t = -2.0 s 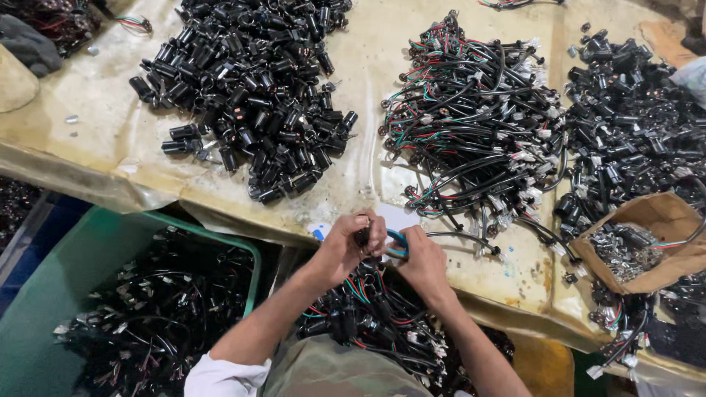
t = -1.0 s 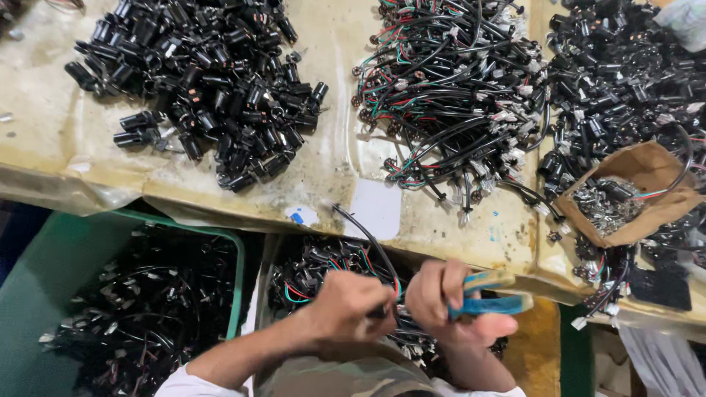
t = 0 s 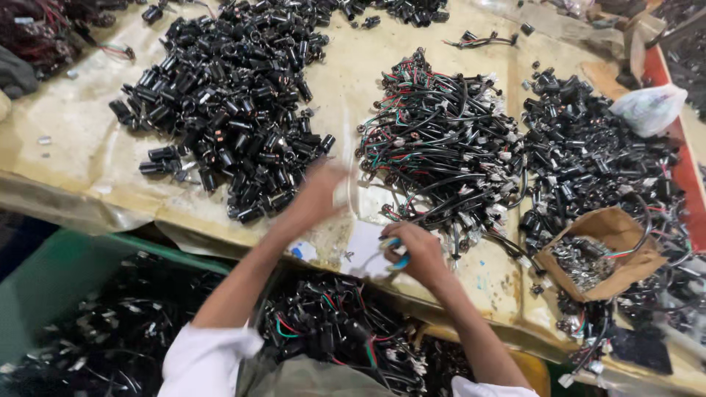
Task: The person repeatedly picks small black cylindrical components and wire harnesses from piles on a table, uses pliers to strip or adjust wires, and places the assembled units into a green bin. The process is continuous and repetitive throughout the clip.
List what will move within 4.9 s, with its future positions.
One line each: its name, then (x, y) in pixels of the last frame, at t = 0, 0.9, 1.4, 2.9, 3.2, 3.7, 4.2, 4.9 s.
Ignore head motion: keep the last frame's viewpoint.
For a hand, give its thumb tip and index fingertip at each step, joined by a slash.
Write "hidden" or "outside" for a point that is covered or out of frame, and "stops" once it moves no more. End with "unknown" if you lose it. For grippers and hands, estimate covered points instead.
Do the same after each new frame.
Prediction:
blue-handled pliers: (395, 255) (376, 252) (379, 252) (360, 275) (413, 290) (427, 308) (379, 300) (385, 286)
black cylindrical switch: (325, 144) (335, 170) (351, 229) (340, 245) (349, 237) (378, 281) (352, 273) (362, 287)
black wire harness: hidden hidden hidden (377, 231) (389, 242) (418, 241) (378, 248) (357, 251)
left hand: (353, 202)/(355, 171) (335, 186)/(335, 171) (360, 245)/(367, 234) (330, 246)/(336, 248) (358, 263)/(361, 245) (378, 318)/(383, 301) (353, 294)/(358, 282) (361, 313)/(358, 299)
right hand: (386, 249)/(389, 237) (386, 262)/(382, 241) (377, 261)/(383, 245) (343, 277)/(351, 264) (378, 278)/(384, 283) (386, 312)/(398, 297) (366, 297)/(369, 288) (369, 284)/(373, 278)

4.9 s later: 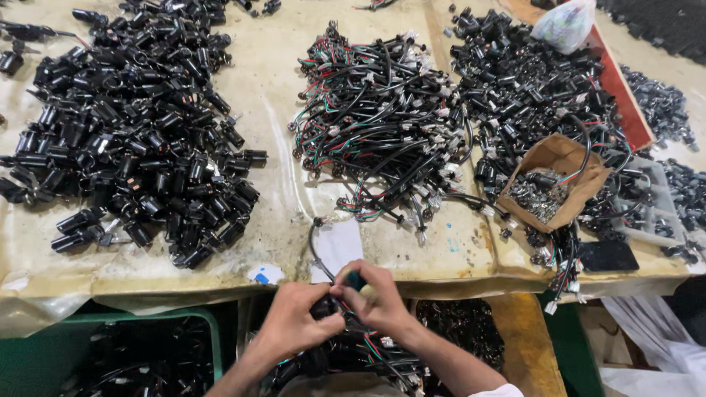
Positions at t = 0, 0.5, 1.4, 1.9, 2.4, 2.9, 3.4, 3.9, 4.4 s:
blue-handled pliers: (354, 283) (369, 294) (348, 289) (437, 298) (444, 306) (381, 245) (340, 143) (373, 217) (373, 216)
black cylindrical switch: (325, 307) (333, 310) (318, 308) (350, 352) (362, 367) (337, 299) (338, 320) hidden hidden
black wire harness: (317, 257) (321, 264) (317, 263) (344, 280) (356, 291) (348, 247) (355, 264) hidden hidden
bunch of black wire harnesses: hidden hidden hidden hidden hidden (356, 149) (354, 140) (360, 190) (370, 191)
left hand: (340, 316)/(333, 303) (353, 322)/(342, 309) (335, 319)/(325, 308) (365, 361)/(354, 343) (376, 370)/(366, 348) (348, 314)/(340, 298) (349, 339)/(355, 317) (335, 366)/(353, 349) (268, 211)/(253, 185)
right hand: (339, 286)/(341, 280) (345, 308)/(344, 294) (320, 297)/(329, 285) (481, 300)/(424, 308) (493, 308)/(435, 322) (347, 250)/(368, 248) (355, 155)/(355, 138) (367, 219)/(374, 206) (363, 213)/(368, 202)

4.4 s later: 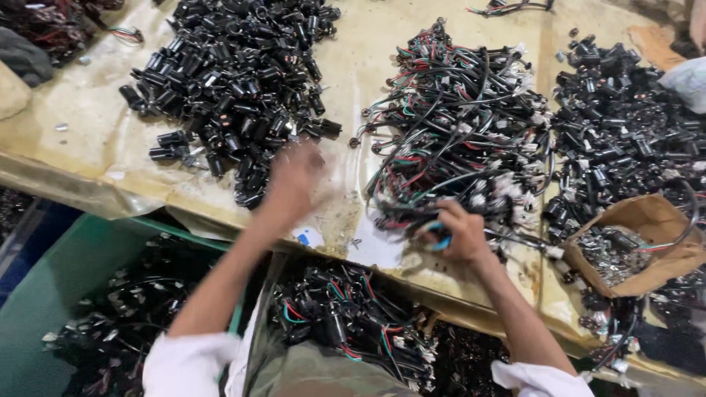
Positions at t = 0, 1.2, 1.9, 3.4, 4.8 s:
blue-handled pliers: (436, 235) (469, 205) (608, 249) (413, 288) (449, 361)
black cylindrical switch: hidden hidden hidden (357, 257) (367, 371)
black wire harness: hidden hidden (599, 184) (424, 229) (380, 289)
left hand: (335, 197)/(329, 168) (409, 144)/(402, 147) (456, 117)/(461, 118) (352, 264)/(367, 263) (389, 391)/(369, 372)
right hand: (426, 229)/(435, 220) (448, 194)/(448, 197) (588, 214)/(588, 213) (380, 276)/(393, 270) (449, 379)/(418, 374)

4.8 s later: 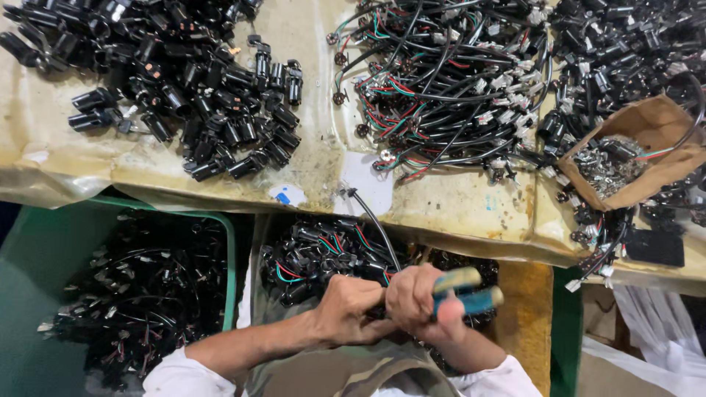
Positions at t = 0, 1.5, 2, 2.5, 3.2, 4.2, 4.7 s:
blue-handled pliers: (461, 293) (399, 192) (398, 234) (467, 259) (471, 165) (377, 194) (377, 193)
black cylindrical switch: hidden (348, 210) (357, 243) (384, 292) hidden hidden hidden
black wire harness: hidden (433, 147) (352, 181) (379, 212) hidden hidden hidden
left hand: (400, 324)/(379, 310) (365, 222)/(366, 204) (373, 261)/(371, 240) (400, 303)/(385, 288) (325, 224)/(328, 193) (364, 272)/(374, 247) (377, 23)/outside
right hand: (464, 312)/(429, 308) (383, 204)/(396, 190) (372, 232)/(383, 227) (469, 265)/(438, 279) (458, 161)/(456, 152) (369, 199)/(383, 186) (368, 197)/(379, 186)

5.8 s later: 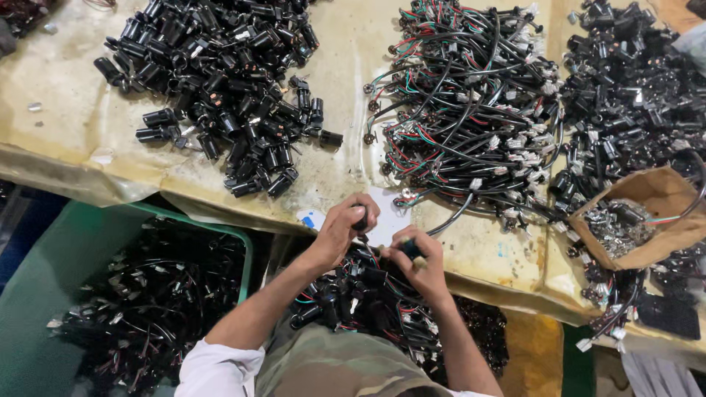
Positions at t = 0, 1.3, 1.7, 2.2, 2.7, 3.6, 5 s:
blue-handled pliers: (411, 251) (490, 321) (488, 321) (463, 144) (393, 206) (410, 225) (407, 280)
black cylindrical switch: (360, 218) (394, 345) (392, 352) hidden hidden hidden hidden
black wire harness: (452, 218) (414, 266) (412, 272) hidden hidden hidden hidden
black cylindrical switch: hidden hidden hidden hidden hidden (364, 234) (373, 289)
black wire harness: hidden hidden hidden hidden hidden (443, 188) (414, 223)
black cylindrical switch with keys: (329, 138) (329, 138) (329, 138) (329, 138) (328, 129) (330, 193) (330, 193)
left hand: (363, 209)/(374, 217) (408, 367)/(396, 341) (403, 366)/(393, 344) (351, 358)/(377, 349) (328, 147)/(338, 121) (380, 255)/(384, 235) (385, 307)/(380, 291)
right hand: (390, 252)/(398, 248) (531, 349)/(462, 348) (531, 343)/(465, 342) (433, 150)/(450, 157) (380, 203)/(389, 202) (389, 228)/(398, 216) (390, 295)/(397, 279)

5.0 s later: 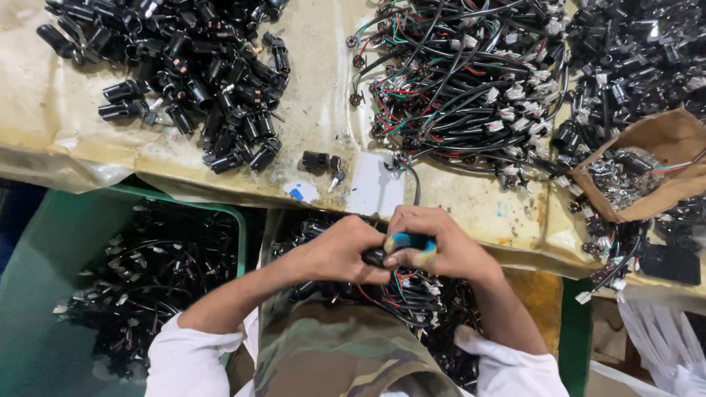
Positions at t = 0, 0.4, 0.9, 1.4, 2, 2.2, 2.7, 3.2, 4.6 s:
blue-handled pliers: (410, 247) (424, 232) (429, 242) (430, 242) (418, 228) (430, 218) (412, 237) (521, 266) (401, 186)
black cylindrical switch: (375, 257) (369, 238) (365, 238) (371, 232) (377, 229) (377, 229) (371, 239) (376, 255) hidden
black wire harness: (416, 185) (414, 181) (408, 194) (412, 194) (396, 190) (395, 187) (397, 187) (392, 205) hidden
left hand: (388, 275)/(382, 259) (385, 250)/(384, 231) (384, 260)/(387, 238) (376, 227)/(379, 221) (387, 234)/(382, 213) (397, 245)/(389, 200) (390, 256)/(387, 231) (394, 270)/(394, 249) (329, 190)/(333, 156)
right hand: (393, 263)/(399, 246) (388, 238)/(400, 226) (397, 242)/(401, 237) (397, 239)/(404, 234) (392, 230)/(402, 221) (403, 217)/(413, 214) (392, 254)/(401, 231) (572, 296)/(492, 264) (400, 194)/(406, 176)

